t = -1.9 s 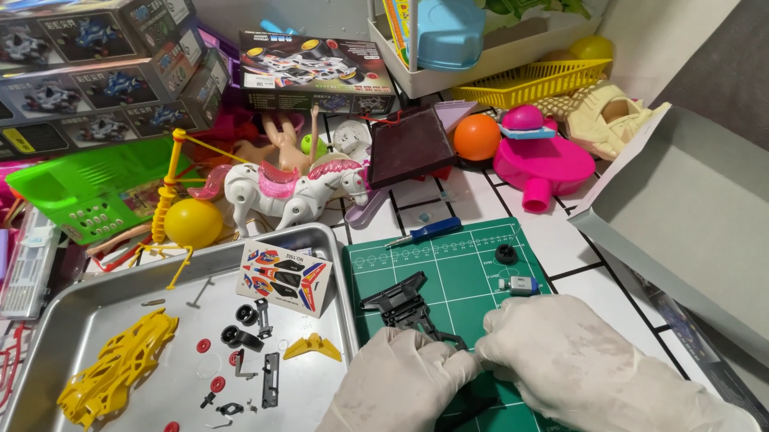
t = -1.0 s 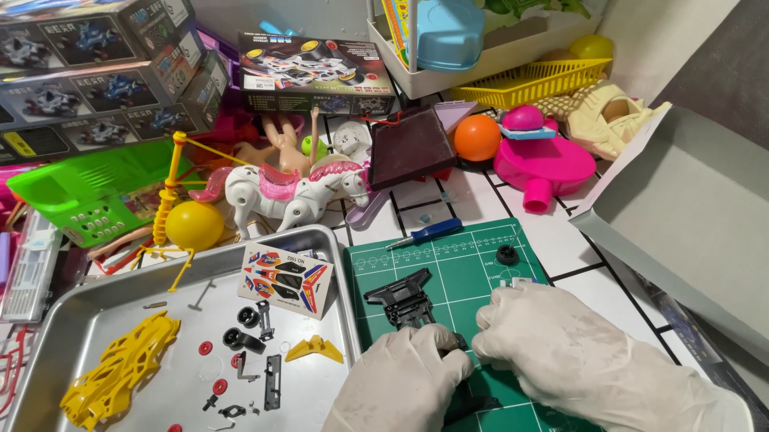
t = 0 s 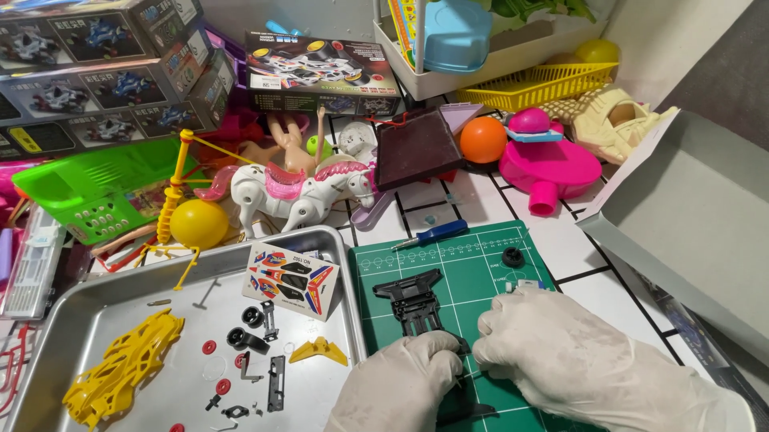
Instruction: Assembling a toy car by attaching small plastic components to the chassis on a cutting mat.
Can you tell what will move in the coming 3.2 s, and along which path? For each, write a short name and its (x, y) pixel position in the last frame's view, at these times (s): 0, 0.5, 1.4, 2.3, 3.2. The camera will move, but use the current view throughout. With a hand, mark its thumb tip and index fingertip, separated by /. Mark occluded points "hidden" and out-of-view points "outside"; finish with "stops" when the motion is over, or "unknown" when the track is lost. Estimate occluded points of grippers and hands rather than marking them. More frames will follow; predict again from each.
left hand: (450, 358)/(457, 363) (454, 406)/(434, 379) (434, 367)/(444, 341) (436, 383)/(443, 361) (411, 343)/(394, 351)
right hand: (499, 361)/(514, 379) (503, 362)/(509, 375) (506, 369)/(491, 372) (469, 376)/(485, 379) (503, 376)/(502, 368)

